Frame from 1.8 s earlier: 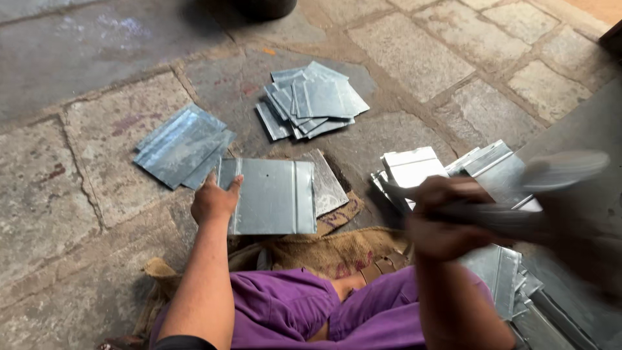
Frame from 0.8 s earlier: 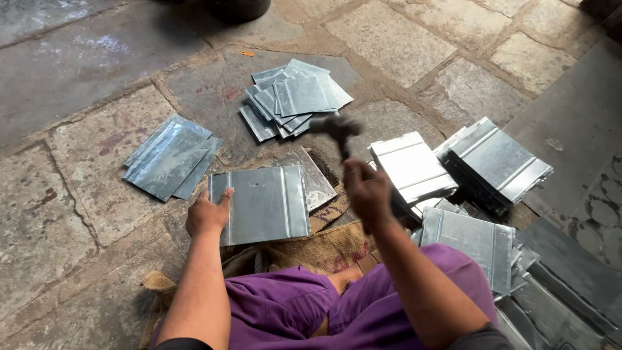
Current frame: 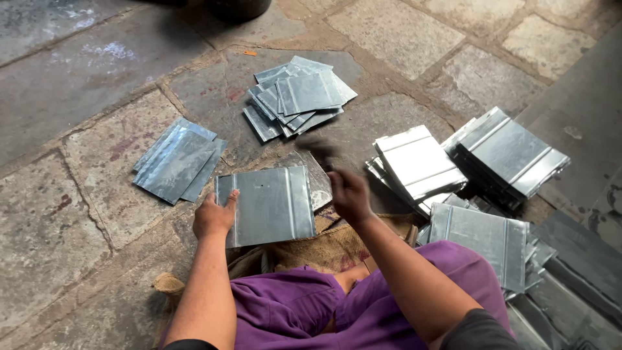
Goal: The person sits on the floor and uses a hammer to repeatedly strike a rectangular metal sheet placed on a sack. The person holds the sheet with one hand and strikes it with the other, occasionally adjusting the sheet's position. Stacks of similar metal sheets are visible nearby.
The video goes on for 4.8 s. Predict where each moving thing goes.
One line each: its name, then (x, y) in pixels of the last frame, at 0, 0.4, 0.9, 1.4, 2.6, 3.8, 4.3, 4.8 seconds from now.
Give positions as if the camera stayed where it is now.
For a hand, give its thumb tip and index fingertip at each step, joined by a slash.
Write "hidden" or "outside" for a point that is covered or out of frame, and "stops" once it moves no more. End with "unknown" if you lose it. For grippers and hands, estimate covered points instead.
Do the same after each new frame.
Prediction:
ribbed rectangular metal sheet: (265, 206) (265, 205) (265, 206) (269, 204) (267, 198) (265, 197) (262, 196) (261, 192)
dark hammer: (332, 170) (336, 167) (362, 164) (362, 158) (333, 181) (325, 186) (328, 190) (322, 193)
left hand: (238, 193)/(214, 197) (236, 190)/(215, 200) (236, 189)/(213, 199) (238, 187)/(216, 197) (234, 186)/(215, 200) (227, 185)/(214, 201) (224, 189)/(214, 203) (221, 187)/(213, 202)
right hand: (326, 170)/(323, 178) (333, 174)/(331, 183) (351, 177)/(355, 167) (368, 179)/(355, 164) (335, 186)/(334, 183) (333, 196)/(333, 194) (332, 193)/(332, 194) (328, 195)/(330, 200)

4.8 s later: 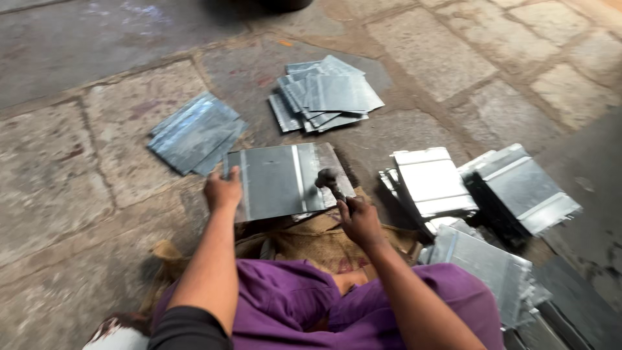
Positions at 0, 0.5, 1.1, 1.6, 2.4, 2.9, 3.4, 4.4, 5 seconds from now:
ribbed rectangular metal sheet: (274, 182) (277, 180) (269, 177) (270, 177) (269, 180) (268, 181) (270, 150) (279, 171) (266, 168)
dark hammer: (338, 194) (350, 188) (334, 190) (335, 193) (364, 188) (338, 208) (381, 191) (364, 187) (337, 191)
left hand: (237, 169)/(226, 182) (239, 169)/(228, 182) (231, 167)/(224, 182) (230, 168)/(224, 183) (228, 171)/(222, 184) (231, 170)/(222, 182) (242, 164)/(241, 165) (248, 182)/(234, 178) (246, 166)/(215, 171)
right hand: (344, 197)/(344, 202) (347, 196)/(345, 194) (340, 199)/(340, 201) (342, 197)/(340, 198) (364, 205)/(357, 205) (346, 217)/(346, 215) (378, 195)/(374, 205) (362, 197)/(366, 188) (342, 198)/(343, 192)

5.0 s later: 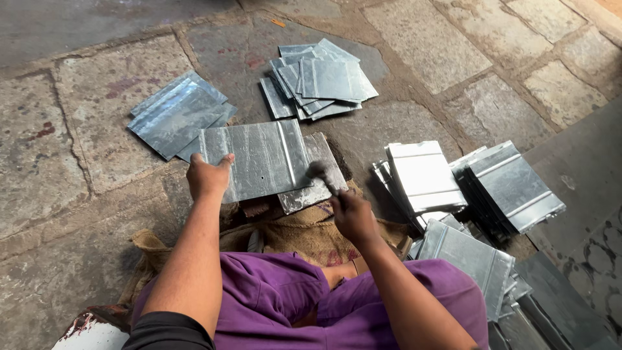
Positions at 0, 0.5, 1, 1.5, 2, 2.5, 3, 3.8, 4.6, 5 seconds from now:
ribbed rectangular metal sheet: (256, 159) (258, 163) (258, 168) (261, 174) (261, 177) (261, 174) (261, 174) (262, 178) (266, 186) (263, 186)
dark hammer: (330, 187) (329, 186) (332, 182) (341, 180) (343, 176) (358, 168) (356, 166) (330, 186) (367, 171) (362, 161)
left hand: (234, 157)/(200, 161) (236, 157)/(199, 155) (237, 159)/(199, 155) (238, 162)/(201, 153) (237, 165)/(201, 155) (237, 167)/(203, 159) (237, 169)/(200, 167) (238, 173)/(201, 168) (239, 173)/(205, 171) (239, 177)/(206, 173)
right hand: (336, 193)/(336, 187) (329, 197)/(333, 190) (333, 195)/(334, 189) (341, 193)/(342, 183) (342, 191)/(345, 180) (355, 186)/(355, 178) (356, 186)/(356, 173) (336, 193)/(336, 184) (364, 189)/(363, 175) (361, 184)/(357, 179)

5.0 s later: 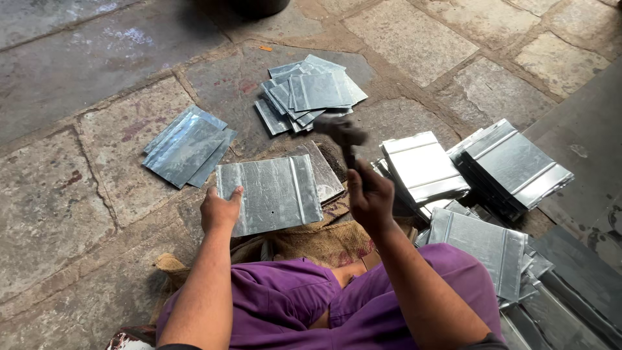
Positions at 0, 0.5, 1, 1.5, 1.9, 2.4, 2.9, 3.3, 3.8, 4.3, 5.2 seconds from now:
ribbed rectangular metal sheet: (268, 194) (270, 196) (270, 197) (271, 198) (257, 185) (258, 184) (260, 182) (265, 177) (263, 176) (266, 174) (270, 178)
dark hammer: (349, 156) (349, 149) (351, 145) (336, 151) (341, 147) (331, 173) (336, 184) (339, 192) (452, 170) (385, 164) (327, 196)
left hand: (243, 189)/(215, 191) (243, 190)/(213, 192) (242, 191)/(213, 192) (242, 191)/(213, 193) (223, 182)/(200, 189) (223, 182)/(202, 189) (227, 180)/(208, 188) (230, 176)/(214, 181) (239, 174)/(210, 182) (241, 173)/(211, 180) (244, 175)/(213, 180)
right hand: (352, 177)/(348, 173) (349, 171)/(346, 166) (347, 165)/(344, 160) (336, 166)/(334, 163) (342, 166)/(343, 158) (332, 189)/(334, 183) (337, 200)/(339, 197) (344, 201)/(349, 197) (395, 195)/(393, 183) (374, 195)/(374, 177) (333, 212)/(336, 205)

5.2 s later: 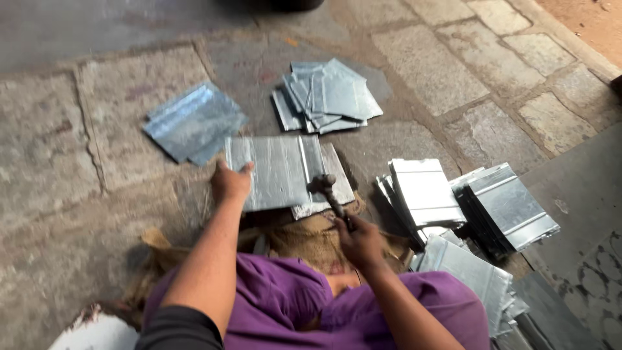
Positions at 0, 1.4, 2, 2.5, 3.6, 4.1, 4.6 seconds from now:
ribbed rectangular metal sheet: (275, 172) (279, 176) (278, 178) (278, 176) (277, 177) (275, 178) (277, 185)
dark hammer: (334, 203) (464, 199) (469, 210) (434, 167) (404, 156) (366, 163) (334, 187)
left hand: (252, 162)/(216, 159) (253, 163)/(222, 163) (252, 165)/(221, 165) (251, 168)/(222, 168) (250, 167)/(221, 165) (248, 169)/(222, 168) (249, 171)/(224, 170)
right hand: (337, 219)/(340, 213) (410, 211)/(417, 191) (410, 215)/(413, 198) (405, 204)/(405, 190) (379, 201)/(393, 186) (357, 189)/(360, 177) (333, 205)/(338, 191)

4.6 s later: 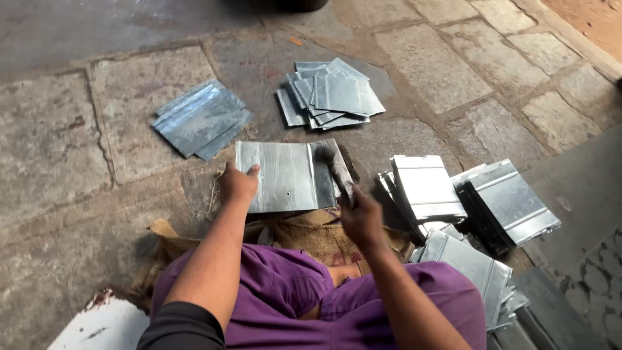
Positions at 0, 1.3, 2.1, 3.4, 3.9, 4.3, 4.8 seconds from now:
dark hammer: (341, 177) (375, 144) (471, 200) (362, 178) (460, 195) (376, 126) (347, 163)
right hand: (340, 194)/(344, 181) (372, 174)/(372, 167) (409, 191)/(404, 188) (345, 190)/(349, 183) (407, 194)/(402, 179) (373, 161)/(371, 156) (347, 181)/(348, 181)

